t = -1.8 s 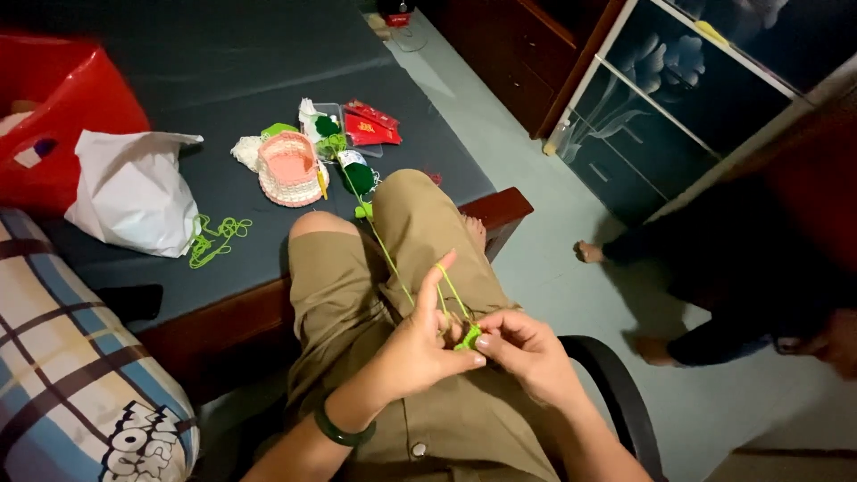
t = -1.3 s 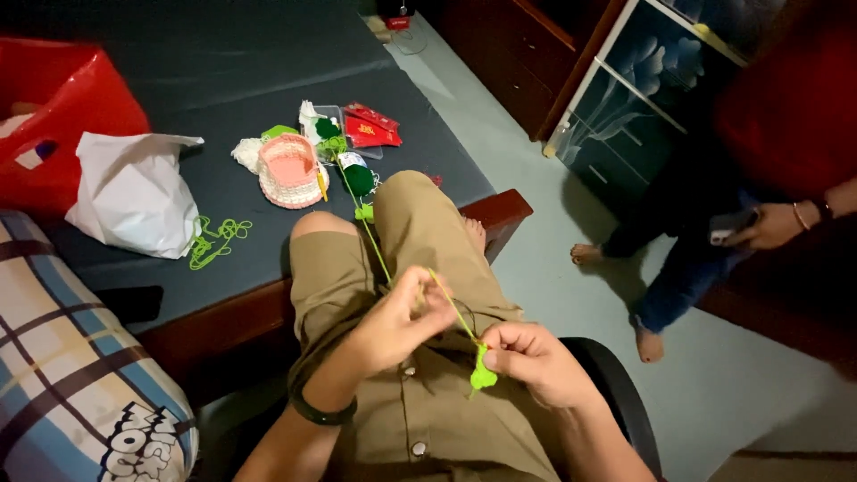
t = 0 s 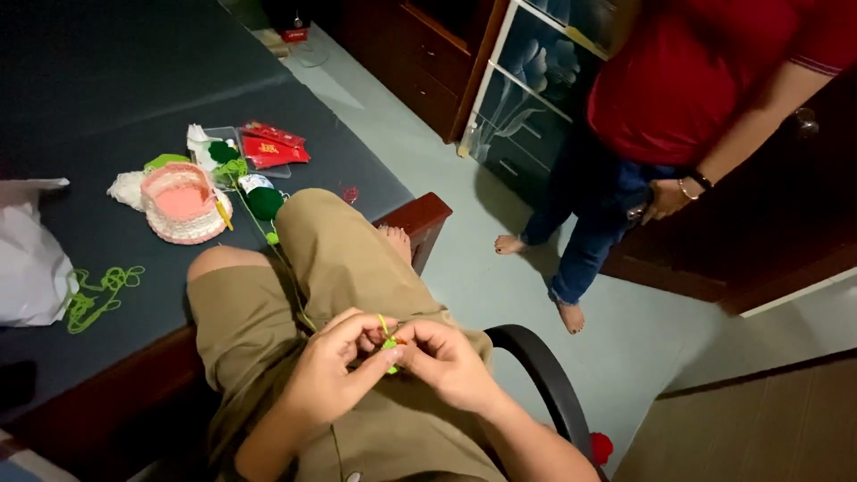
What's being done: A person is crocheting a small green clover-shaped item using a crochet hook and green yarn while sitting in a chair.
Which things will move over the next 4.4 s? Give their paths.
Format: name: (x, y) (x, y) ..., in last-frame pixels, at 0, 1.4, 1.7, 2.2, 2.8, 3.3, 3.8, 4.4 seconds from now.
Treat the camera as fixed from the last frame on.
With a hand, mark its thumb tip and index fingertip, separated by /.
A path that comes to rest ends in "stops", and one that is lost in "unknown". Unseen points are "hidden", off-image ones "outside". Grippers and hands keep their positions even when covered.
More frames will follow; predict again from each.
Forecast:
small lime green crochet piece with working yarn: (391, 353) (385, 336) (375, 335) (372, 334) (375, 342) (372, 351) (357, 357) (358, 360)
thin metal crochet hook: (403, 343) (403, 322) (397, 322) (401, 324) (398, 327) (389, 336) hidden hidden
left hand: (396, 352)/(397, 334) (385, 332)/(384, 336) (376, 332)/(381, 327) (373, 332)/(382, 321) (376, 343)/(375, 299) (373, 342)/(372, 296) (361, 356)/(369, 310) (357, 351)/(373, 318)
right hand: (393, 345)/(392, 360) (413, 330)/(396, 317) (412, 331)/(395, 317) (414, 329)/(397, 313) (416, 338)/(399, 320) (415, 344)/(385, 331) (427, 348)/(380, 341) (430, 351)/(382, 340)

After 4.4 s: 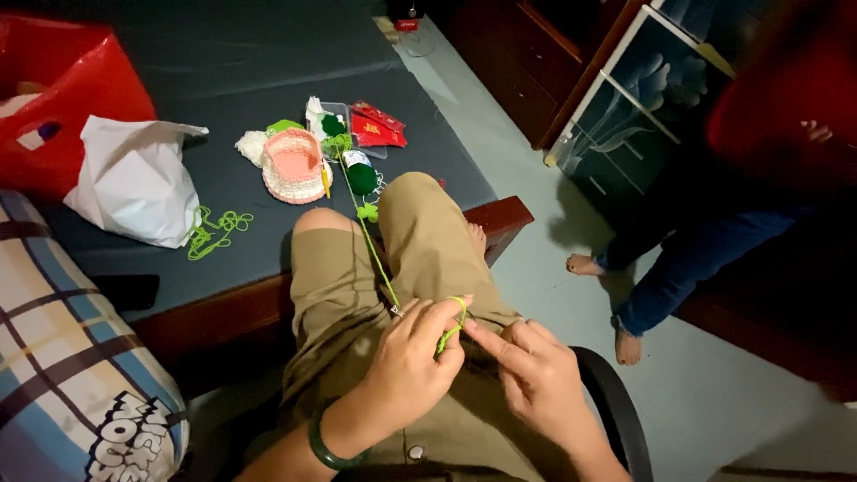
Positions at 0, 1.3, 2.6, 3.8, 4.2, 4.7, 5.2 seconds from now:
left hand: (446, 329)/(469, 302) (444, 330)/(471, 306) (458, 333)/(477, 307) (441, 328)/(460, 287) (439, 332)/(462, 292) (453, 334)/(467, 287) (471, 340)/(474, 283)
right hand: (512, 347)/(471, 325) (509, 345)/(483, 339) (485, 343)/(475, 338) (502, 345)/(484, 340) (498, 347)/(482, 337) (495, 341)/(482, 333) (497, 340)/(486, 336)

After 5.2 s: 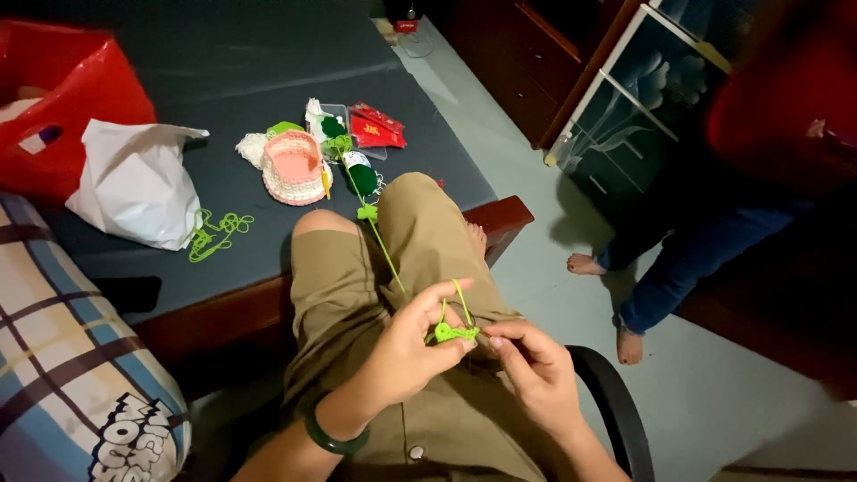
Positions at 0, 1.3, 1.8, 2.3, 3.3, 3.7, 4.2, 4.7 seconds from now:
small lime green crochet piece with working yarn: (451, 332) (443, 326) (438, 328) (443, 329) (454, 344) stops
left hand: (469, 340)/(472, 283) (444, 343)/(475, 298) (448, 344)/(476, 299) (449, 346)/(480, 304) (469, 351)/(480, 301) (474, 357)/(482, 290) (457, 347)/(480, 296) (453, 348)/(477, 302)
right hand: (496, 340)/(485, 336) (507, 352)/(483, 343) (503, 352)/(483, 345) (496, 352)/(485, 352) (503, 352)/(481, 340) (502, 353)/(478, 344) (522, 361)/(482, 344) (526, 367)/(483, 342)

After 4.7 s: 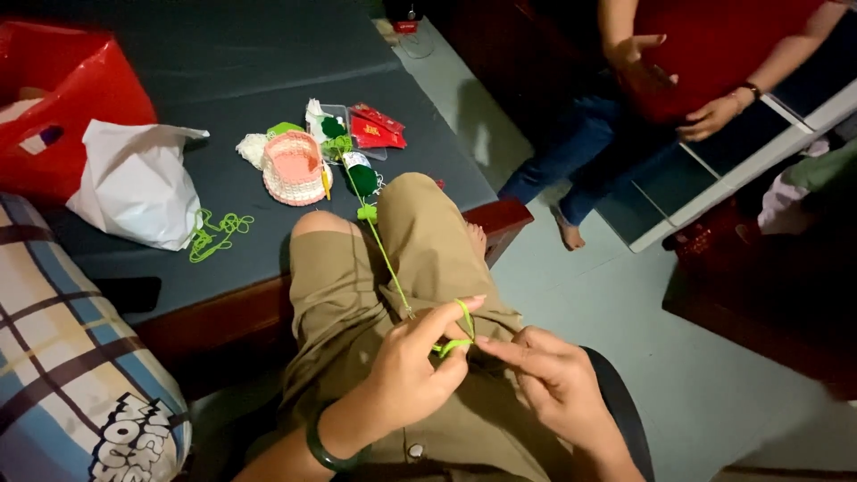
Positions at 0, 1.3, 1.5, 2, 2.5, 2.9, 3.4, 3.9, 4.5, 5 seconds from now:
small lime green crochet piece with working yarn: (453, 347) hidden hidden hidden (460, 333) (451, 330) (439, 328) (446, 338) (443, 332) (439, 324)
left hand: (453, 348)/(477, 301) (451, 323)/(477, 300) (453, 326)/(479, 300) (459, 323)/(478, 296) (473, 336)/(458, 281) (464, 334)/(453, 271) (443, 337)/(461, 280) (463, 341)/(469, 282) (465, 344)/(474, 286) (450, 343)/(475, 295)
right hand: (526, 367)/(482, 341) (502, 347)/(475, 330) (501, 349)/(477, 335) (501, 348)/(478, 332) (491, 338)/(488, 338) (509, 344)/(495, 336) (494, 345)/(486, 350) (489, 345)/(482, 352) (502, 345)/(488, 343) (503, 350)/(487, 345)

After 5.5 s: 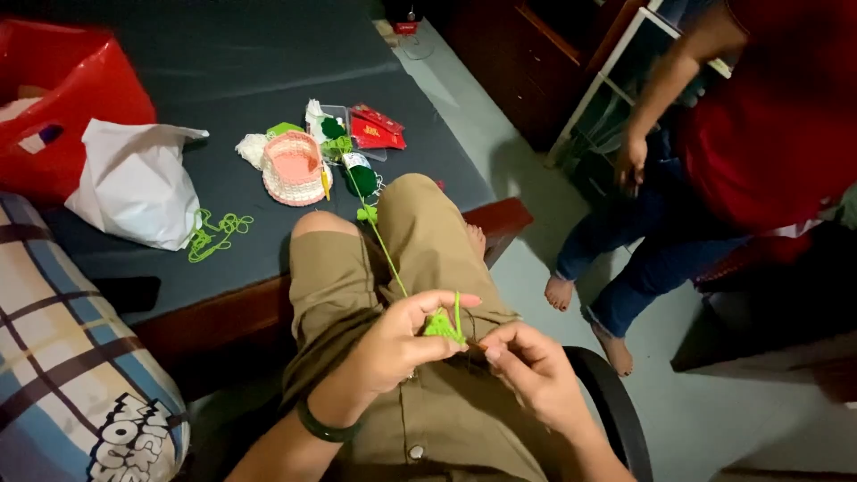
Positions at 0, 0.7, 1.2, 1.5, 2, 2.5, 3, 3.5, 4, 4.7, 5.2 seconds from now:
small lime green crochet piece with working yarn: (443, 329) (452, 340) (449, 341) (453, 346) (472, 348) (470, 340) (475, 337) (455, 327) (444, 328) (448, 332) (444, 327)
left hand: (458, 345)/(479, 301) (472, 347)/(476, 286) (452, 345)/(479, 296) (450, 349)/(482, 299) (464, 337)/(492, 309) (460, 328)/(480, 301) (472, 339)/(481, 304) (463, 334)/(457, 276) (442, 338)/(460, 284) (464, 346)/(477, 291) (447, 345)/(479, 297)
right hand: (491, 347)/(485, 354) (493, 350)/(476, 335) (514, 356)/(476, 345) (519, 361)/(479, 343) (515, 351)/(478, 333) (504, 351)/(479, 327) (492, 338)/(487, 331) (504, 343)/(479, 324) (489, 350)/(469, 336) (503, 347)/(490, 341) (507, 352)/(490, 347)

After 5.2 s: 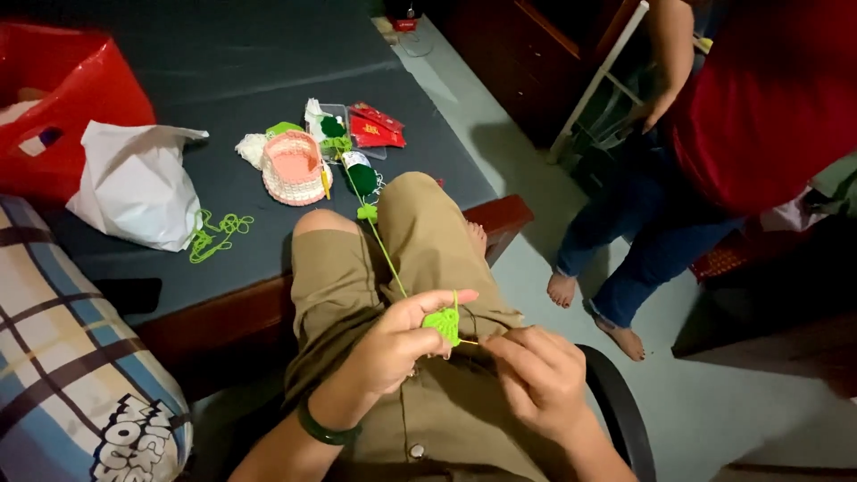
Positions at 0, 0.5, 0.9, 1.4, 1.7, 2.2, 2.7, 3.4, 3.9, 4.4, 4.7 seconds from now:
small lime green crochet piece with working yarn: (442, 325) (443, 329) (448, 333) (456, 342) (458, 343) (453, 342) (454, 344) (452, 344) (452, 344) (467, 344) (467, 337)
left hand: (445, 343)/(478, 295) (444, 349)/(480, 300) (462, 349)/(485, 302) (471, 350)/(485, 300) (474, 353)/(483, 293) (453, 344)/(479, 300) (450, 345)/(478, 303) (448, 341)/(475, 301) (444, 345)/(474, 304) (459, 336)/(487, 310) (462, 333)/(479, 304)
right hand: (505, 350)/(489, 345) (505, 352)/(484, 347) (494, 350)/(478, 335) (496, 349)/(479, 326) (495, 351)/(475, 340) (517, 364)/(480, 342) (512, 359)/(477, 338) (512, 360)/(476, 340) (508, 357)/(477, 338) (505, 357)/(476, 338) (502, 351)/(477, 328)

